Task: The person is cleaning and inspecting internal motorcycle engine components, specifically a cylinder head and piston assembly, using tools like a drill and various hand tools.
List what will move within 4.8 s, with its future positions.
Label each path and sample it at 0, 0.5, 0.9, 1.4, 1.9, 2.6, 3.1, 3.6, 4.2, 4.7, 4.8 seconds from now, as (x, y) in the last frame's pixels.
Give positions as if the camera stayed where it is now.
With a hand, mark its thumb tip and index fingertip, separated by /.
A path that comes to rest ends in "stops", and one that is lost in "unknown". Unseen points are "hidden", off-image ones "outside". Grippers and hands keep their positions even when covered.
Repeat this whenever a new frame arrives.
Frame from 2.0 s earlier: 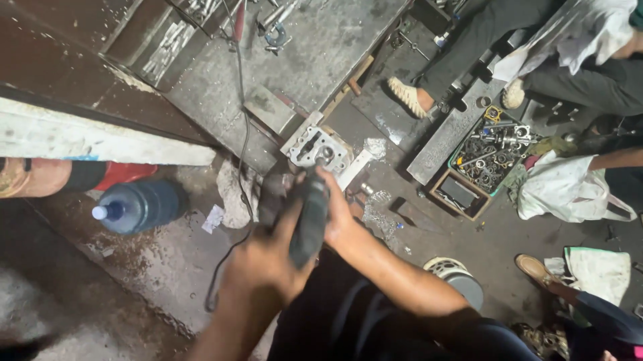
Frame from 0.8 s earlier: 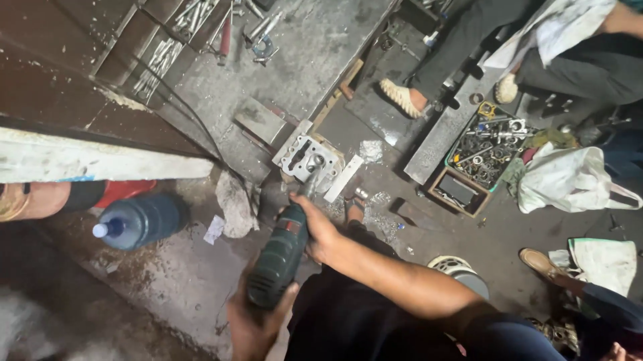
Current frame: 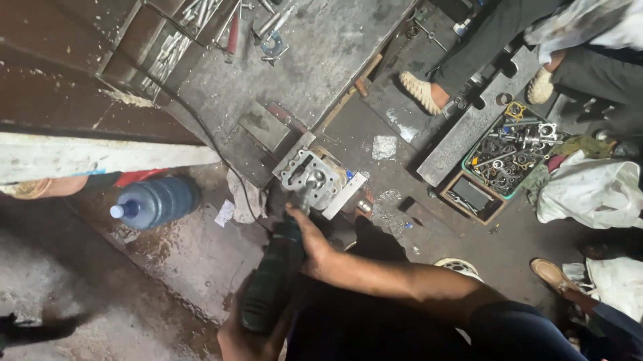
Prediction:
teal corded electric drill: (278, 264) (261, 249) (263, 226) (261, 222) (240, 215) (218, 148) (231, 125) (227, 113) stops
aluminium cylinder head: (312, 178) (312, 178) (312, 178) (312, 178) (312, 178) (312, 178) (312, 178) (312, 178) (307, 184) (305, 193) (306, 187)
steel vise handle: (365, 207) (365, 207) (365, 207) (365, 207) (365, 207) (365, 207) (365, 207) (365, 207) (359, 211) (363, 206) (384, 179)
left hand: (289, 311)/(251, 274) (240, 291)/(216, 247) (222, 274)/(207, 228) (213, 272)/(199, 226) (192, 261)/(178, 219) (186, 157)/(197, 156) (209, 127)/(202, 124) (264, 149)/(243, 122) (298, 181)/(306, 178) (292, 187)/(301, 182) (294, 185)/(303, 180)
right hand: (289, 204)/(277, 222) (273, 194)/(263, 197) (284, 182)/(268, 192) (282, 177)/(273, 183) (247, 162)/(237, 172) (328, 255)/(337, 251) (336, 261)/(346, 263) (360, 238)/(362, 244) (366, 186)/(350, 194) (382, 184)/(369, 190) (413, 148)/(401, 160)

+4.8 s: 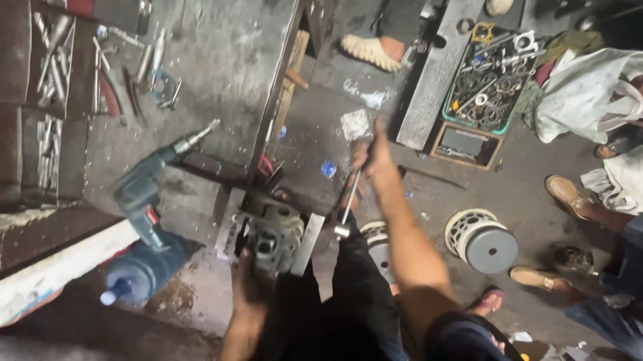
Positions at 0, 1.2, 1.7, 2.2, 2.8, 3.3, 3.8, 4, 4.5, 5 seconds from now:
aluminium cylinder head: (267, 239) (237, 238) (204, 253) (202, 253) (204, 248) (175, 264) outside outside (300, 263) (329, 257)
left hand: (248, 252)/(260, 235) (226, 232)/(210, 202) (184, 254)/(164, 221) (193, 261)/(164, 221) (199, 261)/(184, 222) (167, 272)/(115, 241) (224, 252)/(214, 241) (236, 259)/(229, 251) (214, 287)/(211, 282) (106, 144)/(99, 145)
right hand: (375, 139)/(366, 159) (242, 269)/(261, 225) (235, 261)/(229, 233) (242, 265)/(224, 242) (244, 270)/(218, 247) (190, 291)/(210, 250) outside outside/(212, 346) (314, 302)/(329, 250) (331, 294)/(349, 260)

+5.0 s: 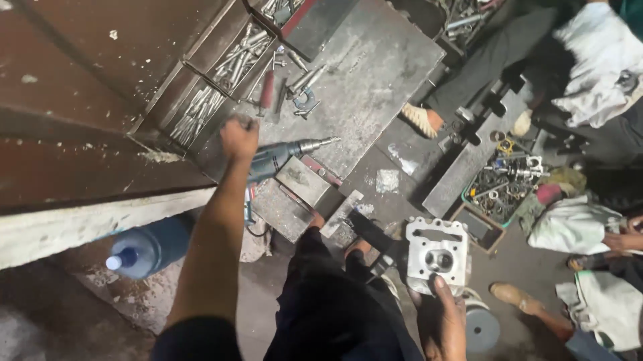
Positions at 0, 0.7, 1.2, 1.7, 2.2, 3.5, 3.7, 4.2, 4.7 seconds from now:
aluminium cylinder head: (437, 256) (422, 255) (414, 253) (426, 259) (475, 291) (476, 241) (460, 241) (447, 244) (446, 239)
cream plastic stool with grey seat: hidden (376, 297) (376, 297) (376, 297) (376, 297) (392, 310) (363, 316) (349, 257) (343, 244)
small metal valve guides: hidden (234, 114) (249, 101) (294, 104) (443, 220) hidden hidden hidden hidden
left hand: (260, 121)/(252, 120) (244, 112)/(241, 108) (256, 95)/(253, 95) (289, 112)/(297, 107) (448, 226)/(437, 227) (476, 240)/(469, 237) (461, 237)/(455, 235) (450, 241)/(444, 238) (446, 236)/(441, 234)
right hand: (438, 282)/(443, 265) (414, 276)/(426, 261) (410, 274)/(414, 266) (425, 278)/(424, 269) (476, 313)/(474, 300) (427, 318)/(429, 321) (395, 314)/(403, 317) (431, 269)/(436, 270) (491, 320)/(505, 331)

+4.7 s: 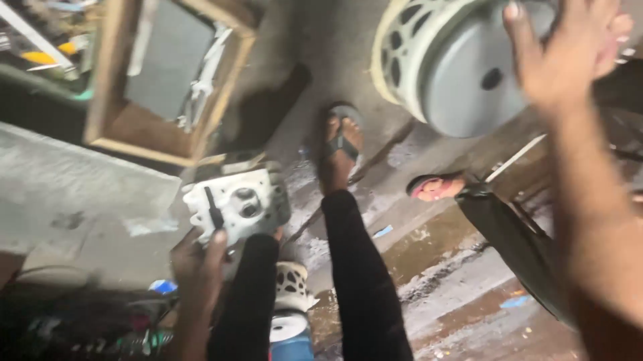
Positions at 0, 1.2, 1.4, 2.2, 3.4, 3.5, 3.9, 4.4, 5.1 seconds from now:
aluminium cylinder head: (237, 201) (257, 166) (268, 156) (168, 275) (257, 179) (258, 178) (256, 173) (249, 163) (248, 170)
cream plastic stool with grey seat: (467, 65) (331, 243) stops
dark rectangular block: (269, 110) (269, 110) (269, 110) (276, 150) (303, 130) (303, 130) (303, 130) (303, 130) (288, 132)
left hand: (221, 237)/(223, 233) (234, 187)/(222, 177) (241, 177)/(229, 159) (150, 308)/(178, 299) (198, 183)/(195, 177) (194, 180)/(188, 176) (203, 176)/(192, 174) (201, 179)/(186, 175) (226, 170)/(201, 169)
right hand: (499, 50)/outside (401, 197)/(413, 177) (383, 170)/(396, 144) (292, 154)/(260, 116) (287, 198)/(252, 146) (285, 196)/(251, 147) (291, 188)/(240, 145) (290, 163)/(234, 142) (304, 158)/(278, 117)

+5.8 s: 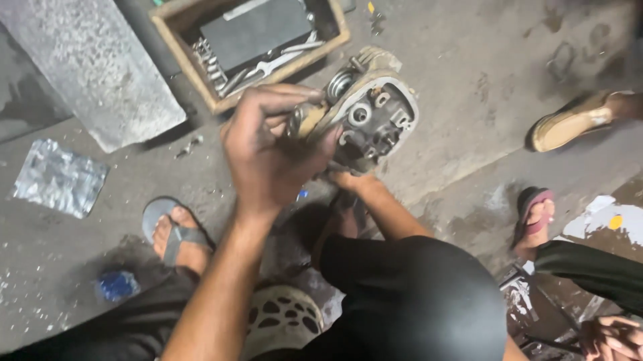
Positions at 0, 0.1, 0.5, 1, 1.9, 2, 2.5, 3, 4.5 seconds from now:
aluminium cylinder head: (364, 115) (376, 105) (376, 124) (393, 121) (369, 115) (370, 116) (289, 138) (271, 159) (279, 156)
dark rectangular block: hidden hidden hidden hidden hidden hidden (329, 154) (318, 157) (315, 181)
left hand: (336, 128)/(302, 102) (335, 131)/(293, 105) (319, 131)/(267, 113) (308, 127)/(265, 124) (318, 153)/(227, 134) (317, 151)/(229, 136) (255, 143)/(236, 145) (244, 166)/(232, 153) (250, 148)/(247, 138)
right hand: (326, 156)/(334, 129) (330, 152)/(339, 126) (323, 150)/(331, 129) (324, 168)/(328, 157) (338, 164)/(338, 144) (337, 164)/(337, 143) (322, 185)/(330, 129) (320, 187)/(326, 124) (316, 212)/(340, 162)

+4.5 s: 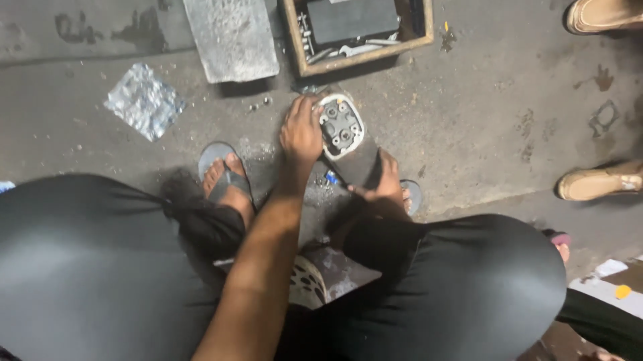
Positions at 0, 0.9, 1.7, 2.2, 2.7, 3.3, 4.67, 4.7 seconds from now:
dark rectangular block: (356, 160) (350, 172) stops
left hand: (318, 110)/(317, 100) (329, 107)/(328, 97) (332, 121)/(338, 116) (337, 125)/(335, 108) (329, 112)/(329, 110) (335, 109)/(335, 108) outside outside
right hand: (349, 189)/(382, 149) (391, 214)/(393, 189) (410, 157)/(399, 162) (408, 158)/(398, 162) (410, 164)/(402, 162) (407, 163)/(399, 167) (406, 172)/(399, 170) (409, 178)/(401, 176)

